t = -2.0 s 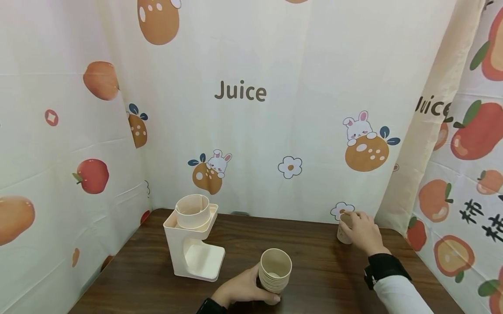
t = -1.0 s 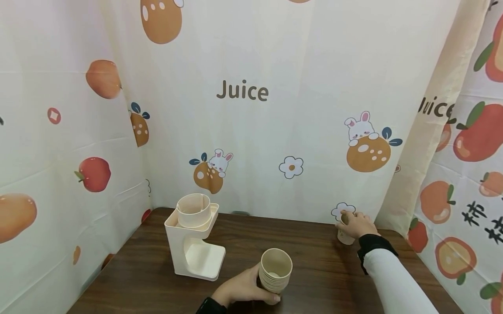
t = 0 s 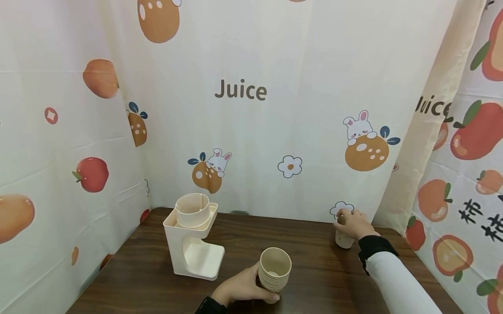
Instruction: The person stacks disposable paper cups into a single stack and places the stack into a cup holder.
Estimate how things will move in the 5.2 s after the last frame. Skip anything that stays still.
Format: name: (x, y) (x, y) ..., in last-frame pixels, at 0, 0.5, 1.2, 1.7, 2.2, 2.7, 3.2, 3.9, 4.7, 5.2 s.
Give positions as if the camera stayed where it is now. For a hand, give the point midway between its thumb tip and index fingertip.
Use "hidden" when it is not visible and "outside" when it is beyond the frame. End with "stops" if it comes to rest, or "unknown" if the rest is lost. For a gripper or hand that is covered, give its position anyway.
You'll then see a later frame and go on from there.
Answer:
brown paper cup: (344, 232) (339, 237) (324, 251) (317, 258) (310, 259) (304, 253) (294, 249) (277, 258) (274, 266) hidden
right hand: (338, 223) (332, 230) (316, 246) (308, 254) (299, 254) (295, 246) (284, 245) (265, 256) (263, 268) (265, 266)

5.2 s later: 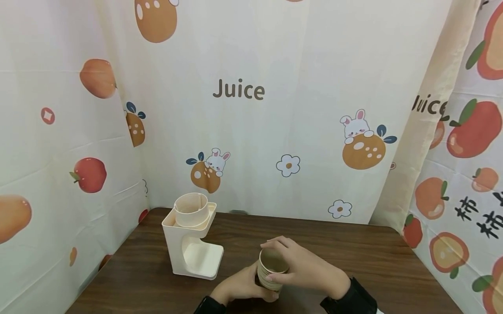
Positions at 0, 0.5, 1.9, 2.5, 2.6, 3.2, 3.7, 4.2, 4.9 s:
stack of brown paper cups: (272, 274) (273, 272) (272, 272) (273, 264) (272, 262) (267, 250) (261, 240) (246, 227) (215, 211)
left hand: (276, 280) (276, 280) (268, 276) (268, 265) (268, 263) (263, 253) (256, 243) (240, 232) (210, 217)
right hand: (264, 265) (272, 262) (275, 276) (277, 270) (277, 269) (274, 256) (268, 245) (254, 229) (227, 213)

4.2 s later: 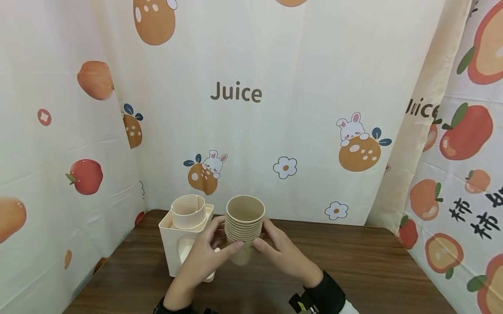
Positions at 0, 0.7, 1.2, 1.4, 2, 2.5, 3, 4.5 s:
stack of brown paper cups: (244, 228) (213, 213) (192, 191) (186, 181) (185, 184) (185, 191) (188, 197) (187, 198)
left hand: (237, 233) (208, 219) (187, 196) (181, 187) (179, 187) (179, 197) (181, 203) (177, 199)
right hand: (251, 230) (224, 214) (205, 191) (198, 182) (195, 184) (194, 193) (195, 202) (192, 197)

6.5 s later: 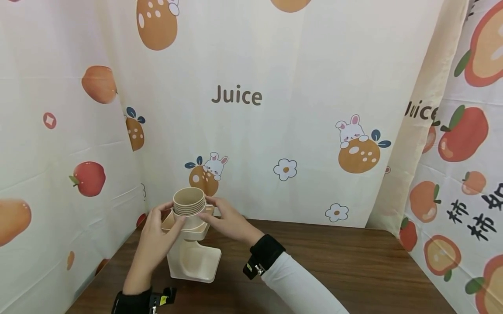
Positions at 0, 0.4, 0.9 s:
left hand: (175, 211) (177, 218) (190, 226)
right hand: (199, 206) (214, 213) (231, 223)

